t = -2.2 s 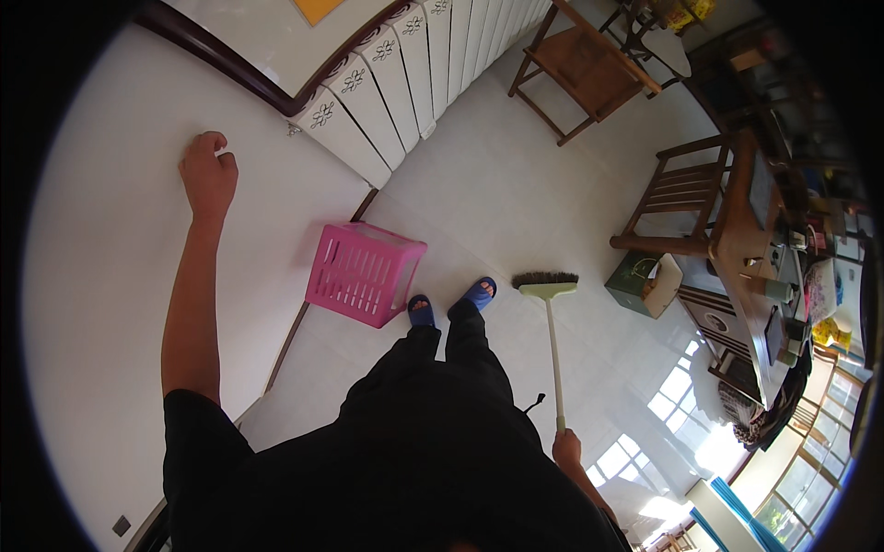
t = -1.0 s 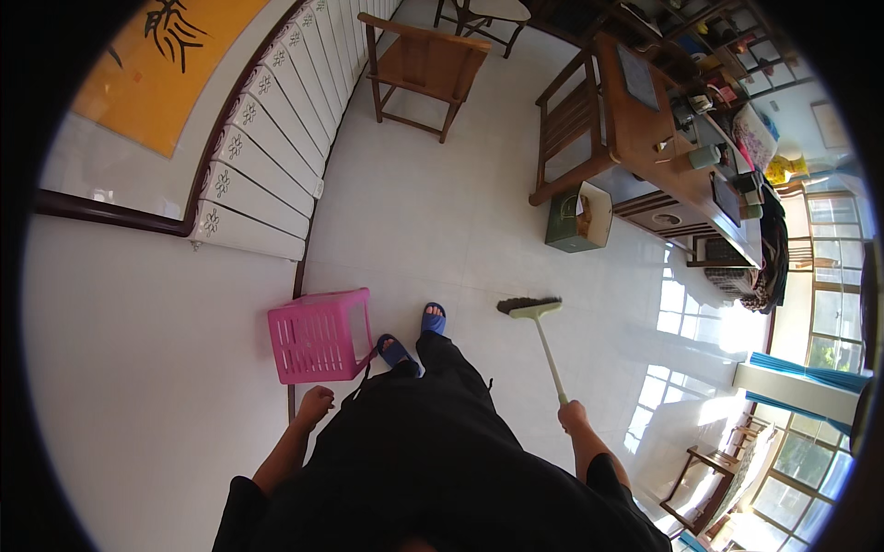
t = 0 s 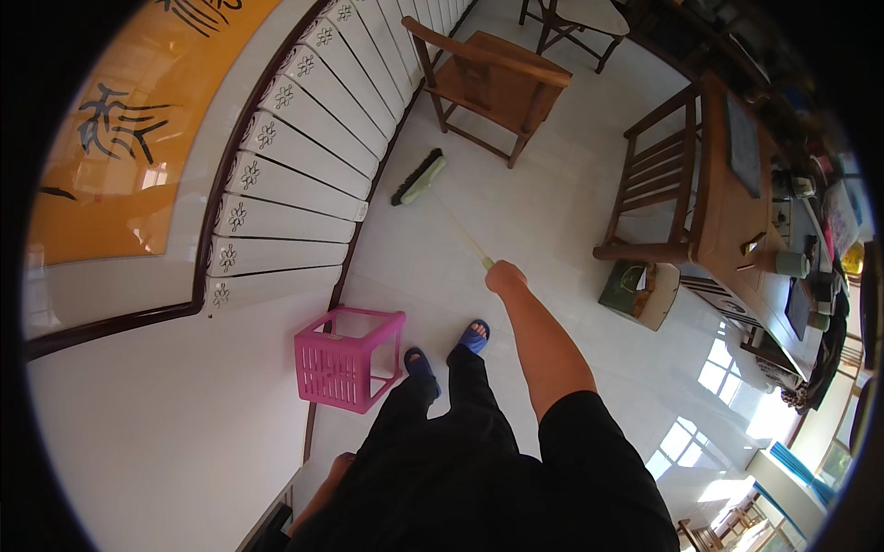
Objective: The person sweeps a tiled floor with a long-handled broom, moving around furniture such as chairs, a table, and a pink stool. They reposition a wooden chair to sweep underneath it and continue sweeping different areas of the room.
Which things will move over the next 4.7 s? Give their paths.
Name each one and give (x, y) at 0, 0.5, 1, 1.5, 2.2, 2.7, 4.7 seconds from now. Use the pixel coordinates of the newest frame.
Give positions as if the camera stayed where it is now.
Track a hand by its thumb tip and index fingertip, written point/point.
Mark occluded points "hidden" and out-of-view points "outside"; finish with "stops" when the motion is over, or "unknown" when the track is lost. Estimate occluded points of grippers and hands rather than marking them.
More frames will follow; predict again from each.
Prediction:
light green long-handled broom: (450, 215) (556, 351) (566, 287) (604, 239) (589, 164) (523, 165) (592, 114)
plain wooden chair with square seat: (495, 83) (495, 83) (495, 83) (489, 107) (418, 233) (387, 258) (383, 212)
left hand: (360, 456)/(359, 455) (381, 291)/(383, 290) (501, 63)/(499, 83) (442, 108)/(442, 112) (334, 284)/(333, 286) (295, 299)/(292, 299) (445, 192)/(443, 202)
right hand: (496, 277)/(499, 279) (559, 445)/(562, 453) (572, 394)/(571, 405) (610, 375)/(609, 384) (641, 278)/(642, 284) (604, 254)/(609, 258) (647, 155)/(659, 170)

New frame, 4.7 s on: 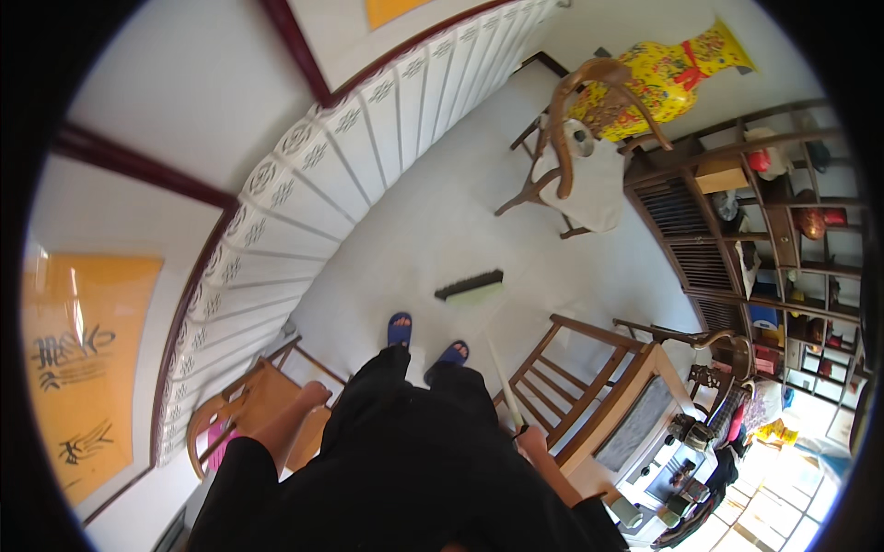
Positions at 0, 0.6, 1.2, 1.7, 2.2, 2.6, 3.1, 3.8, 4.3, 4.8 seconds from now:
light green long-handled broom: (495, 352) (579, 318) (644, 284) (669, 192) (663, 155) (640, 160) (654, 199) (642, 197) (674, 161) (648, 165)
carved wooden armchair with beige seat: (583, 177) (583, 177) (583, 177) (579, 169) (567, 176) (575, 177) (567, 183) (544, 205) (552, 199) (556, 196)
left hand: (327, 395)/(324, 401) (412, 312)/(409, 316) (534, 195)/(505, 194) (528, 189)/(521, 189) (510, 204)/(501, 201) (532, 195)/(520, 191) (520, 212)/(507, 208) (491, 250)/(475, 244) (502, 236)/(483, 220) (560, 224)/(546, 204)
right hand: (515, 422)/(521, 434) (565, 406)/(563, 415) (623, 348)/(623, 353) (666, 248)/(666, 245) (663, 181)/(666, 173) (653, 196)/(653, 194) (671, 237)/(667, 223) (659, 237)/(654, 226) (676, 192)/(675, 187) (656, 201)/(654, 194)

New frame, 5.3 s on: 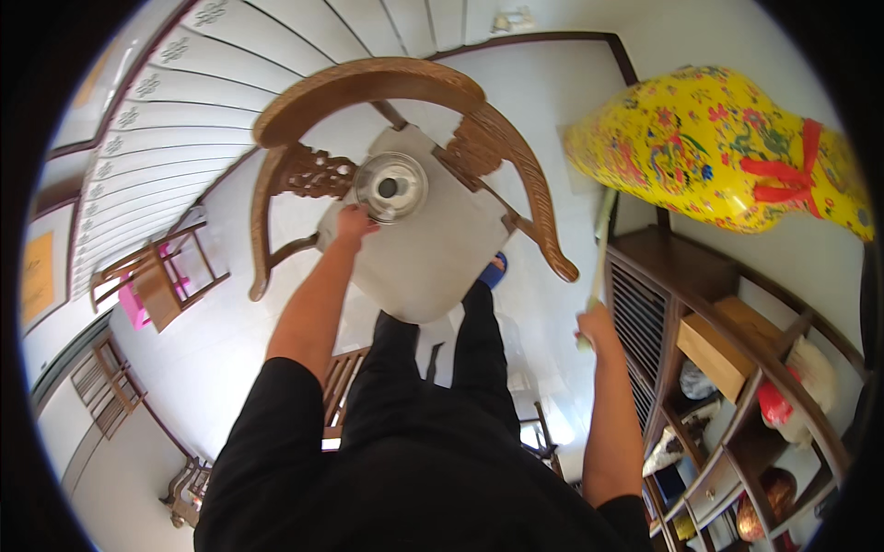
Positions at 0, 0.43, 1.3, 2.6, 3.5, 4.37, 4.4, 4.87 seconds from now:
light green long-handled broom: (601, 255) (557, 279) (586, 94) (576, 93) (589, 137) (588, 149) (586, 149) (600, 148)
steel pot with glass lid: (389, 188) (391, 189) (379, 218) (374, 222) (393, 286) (336, 517) (336, 521) (302, 509)
left hand: (367, 204)/(369, 207) (365, 211)/(363, 211) (361, 249)/(360, 242) (370, 252)/(369, 242) (395, 311)/(396, 297) (366, 499)/(359, 493) (364, 504)/(357, 497) (323, 499)/(321, 491)
right hand: (582, 315)/(585, 309) (542, 357)/(561, 335) (600, 175)/(601, 149) (603, 169)/(607, 146) (638, 203)/(627, 163) (615, 173)/(619, 174) (613, 174)/(616, 175) (657, 188)/(654, 181)

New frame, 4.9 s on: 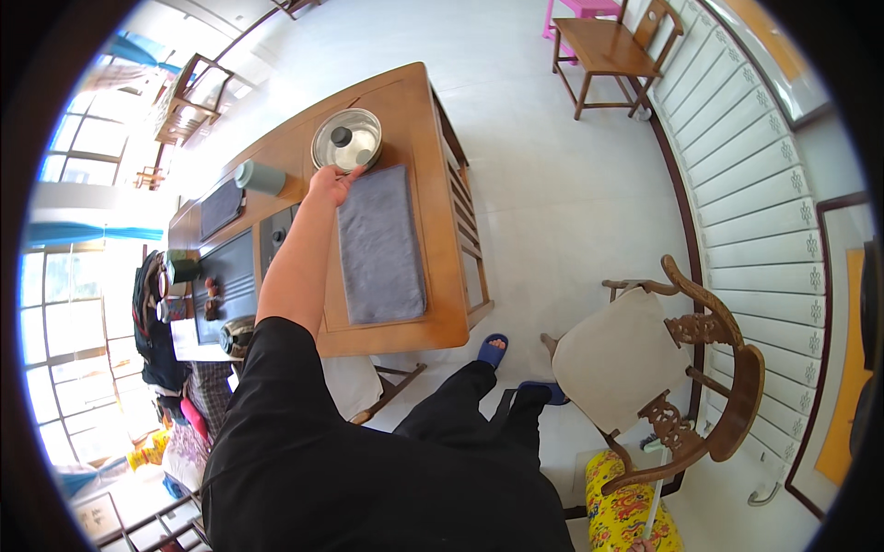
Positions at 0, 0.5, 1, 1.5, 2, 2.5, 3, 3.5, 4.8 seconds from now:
light green long-handled broom: (656, 497) (651, 501) (660, 484) (654, 484) (664, 444) (643, 479) (599, 422) (572, 502) (669, 458)
carved wooden armchair with beige seat: (628, 362) (628, 362) (628, 362) (623, 355) (619, 315) (601, 304) (601, 270) (590, 274) (601, 280)
left hand: (340, 171)/(346, 167) (332, 154)/(334, 149) (603, 430)/(614, 408) (618, 463)/(625, 450) (582, 408)/(589, 398) (553, 384)/(563, 375) (574, 302)/(583, 298) (551, 313)/(560, 308) (563, 347)/(570, 330)
right hand: (635, 528)/(635, 526) (630, 543)/(633, 537) (639, 507)/(640, 506) (626, 489)/(628, 487) (636, 470)/(639, 457) (590, 511)/(599, 502) (552, 481)/(558, 465) (536, 503)/(539, 502) (655, 466)/(655, 465)

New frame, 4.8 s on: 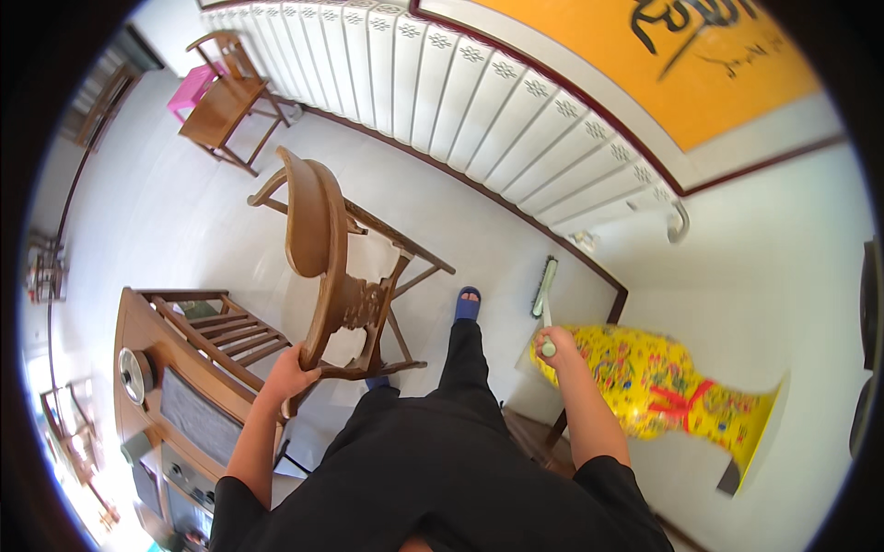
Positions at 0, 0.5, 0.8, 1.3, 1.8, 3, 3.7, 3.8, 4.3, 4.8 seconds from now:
light green long-handled broom: (546, 310) (420, 173) (428, 162) (510, 237) (394, 171) (322, 193) (340, 216) (348, 225) (402, 278) (390, 249)
carved wooden armchair with beige seat: (336, 276) (351, 261) (344, 264) (342, 288) (366, 284) (410, 321) (433, 333) (447, 337) (476, 352) (473, 352)
left hand: (315, 370)/(311, 352) (345, 364)/(335, 348) (375, 367)/(365, 351) (402, 363)/(393, 355) (444, 383)/(440, 379) (501, 371)/(508, 365) (548, 344)/(546, 345) (566, 351)/(562, 355) (597, 374)/(590, 379) (604, 371)/(606, 377)
right hand: (541, 330)/(542, 328) (401, 187)/(401, 188) (484, 187)/(484, 187) (520, 233)/(525, 235) (407, 168)/(410, 168) (376, 196)/(379, 203) (393, 236)/(394, 237) (410, 248)/(411, 248) (472, 242)/(470, 242) (393, 178)/(398, 160)

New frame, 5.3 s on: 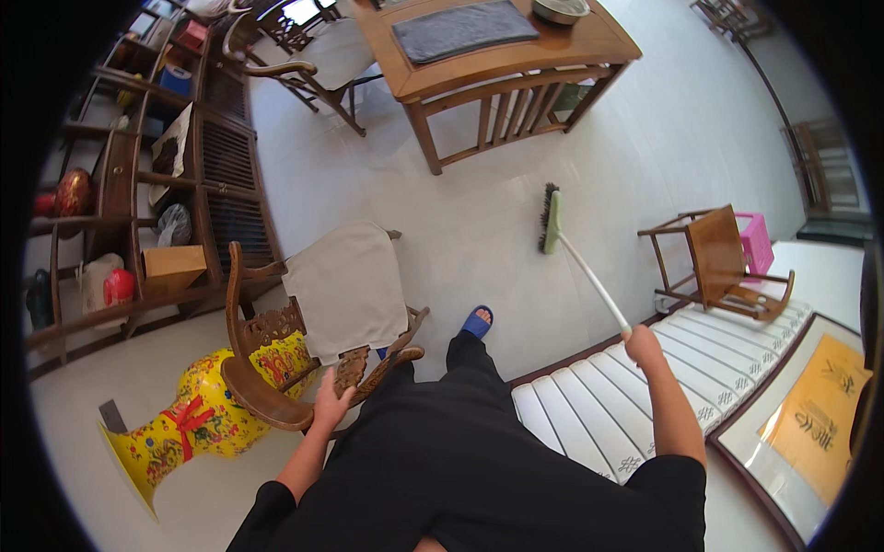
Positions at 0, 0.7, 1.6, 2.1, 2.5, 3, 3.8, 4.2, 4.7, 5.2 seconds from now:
light green long-handled broom: (586, 269) (393, 221) (410, 222) (512, 245) (498, 260) (646, 182) (617, 197) (590, 227) (644, 197) (570, 343)
carved wooden armchair with beige seat: (338, 301) (328, 307) (327, 298) (325, 303) (339, 297) (353, 289) stops
left hand: (351, 392)/(330, 370) (393, 390)/(389, 375) (393, 401)/(386, 384) (389, 390)/(382, 377) (379, 392)/(366, 375) (384, 390)/(359, 368) (393, 378)/(375, 360) (400, 333)/(383, 314) (396, 274)/(392, 258) (388, 209)/(389, 200)
right hand: (621, 333)/(629, 340) (459, 288)/(470, 291) (450, 259)/(452, 259) (558, 309)/(564, 298) (563, 306)/(562, 295) (657, 212)/(660, 221) (641, 252)/(639, 251) (646, 285)/(643, 275) (653, 282)/(659, 285) (534, 385)/(535, 390)

